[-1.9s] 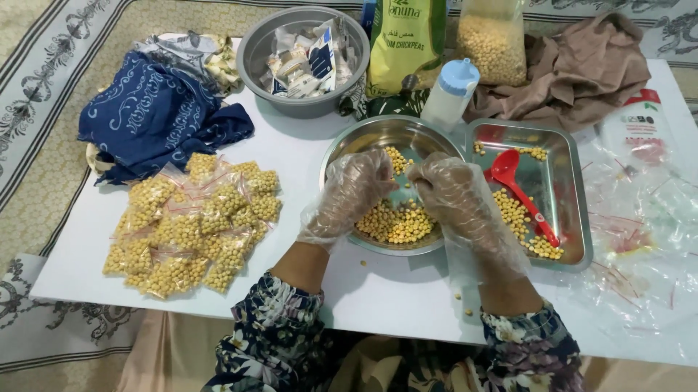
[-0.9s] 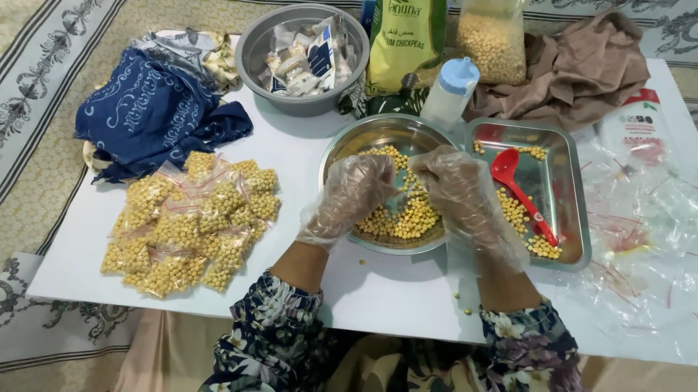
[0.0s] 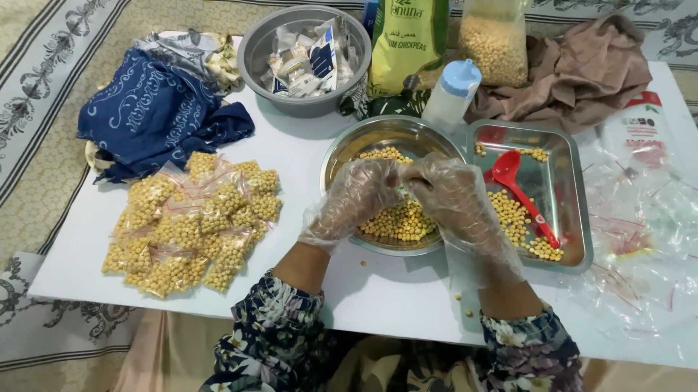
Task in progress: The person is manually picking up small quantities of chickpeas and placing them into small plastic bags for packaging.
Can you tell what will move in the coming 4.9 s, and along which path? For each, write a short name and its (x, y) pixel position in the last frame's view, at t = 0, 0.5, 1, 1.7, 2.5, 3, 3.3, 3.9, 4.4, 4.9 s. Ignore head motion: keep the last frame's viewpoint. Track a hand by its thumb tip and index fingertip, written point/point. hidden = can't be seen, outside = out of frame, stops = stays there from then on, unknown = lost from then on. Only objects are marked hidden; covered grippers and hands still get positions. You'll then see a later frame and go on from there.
small clear zip bag of chickpeas: (397, 185) (385, 174) (391, 188) (386, 177) (385, 170) (391, 181) (396, 181) (399, 182) (405, 171) (402, 175)
left hand: (407, 189)/(393, 183) (394, 170)/(385, 170) (402, 183)/(394, 180) (399, 182)/(386, 179) (398, 180)/(384, 176) (411, 195)/(401, 176) (412, 199)/(408, 170) (407, 167)/(407, 165) (408, 155)/(410, 152) (406, 159)/(407, 155)
right hand: (405, 183)/(399, 179) (413, 189)/(411, 195) (399, 175)/(398, 174) (421, 190)/(426, 191) (410, 193)/(408, 191) (395, 181)/(398, 175) (414, 174)/(412, 173) (414, 165)/(408, 152) (392, 177)/(396, 170) (413, 161)/(411, 158)

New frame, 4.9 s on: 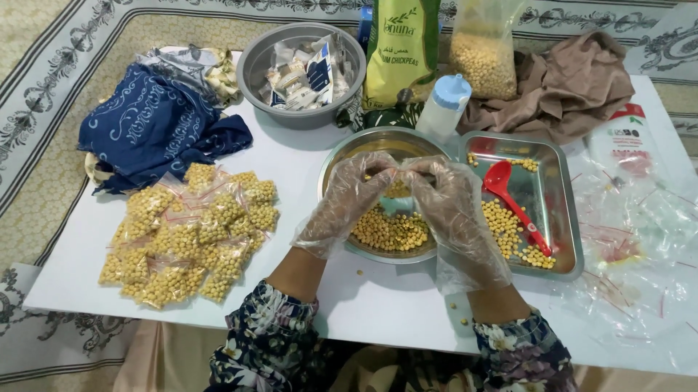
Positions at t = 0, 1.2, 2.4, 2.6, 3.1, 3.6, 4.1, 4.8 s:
left hand: (401, 170)/(401, 166) (402, 169)/(401, 170) (410, 182)/(406, 172) (415, 186)/(410, 174) (412, 176)/(406, 168) (399, 166)/(399, 165) (406, 188)/(405, 178) (399, 166)/(400, 168)
right hand: (407, 172)/(406, 169) (401, 175)/(397, 173) (422, 160)/(418, 159) (404, 168)/(407, 159) (407, 166)/(405, 162) (398, 170)/(399, 165) (418, 165)/(416, 162) (395, 173)/(394, 169)

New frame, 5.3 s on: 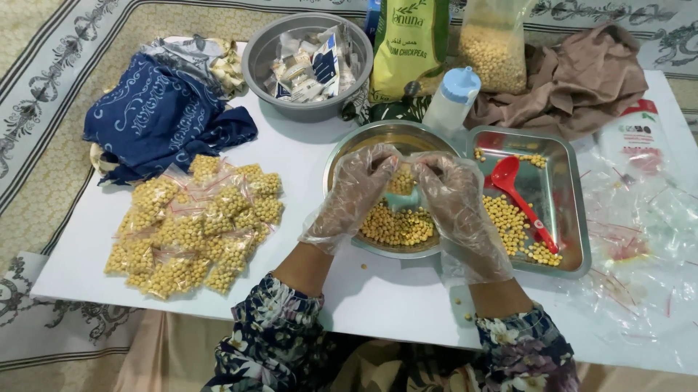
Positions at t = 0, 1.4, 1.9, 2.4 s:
small clear zip bag of chickpeas: (401, 179) (400, 181) (402, 175) (361, 152)
left hand: (399, 157)/(402, 158) (403, 160)/(405, 157) (411, 186)/(409, 166) (355, 152)/(363, 146)
right hand: (413, 162)/(412, 159) (405, 167)/(404, 163) (411, 165)/(413, 159) (370, 147)/(370, 148)

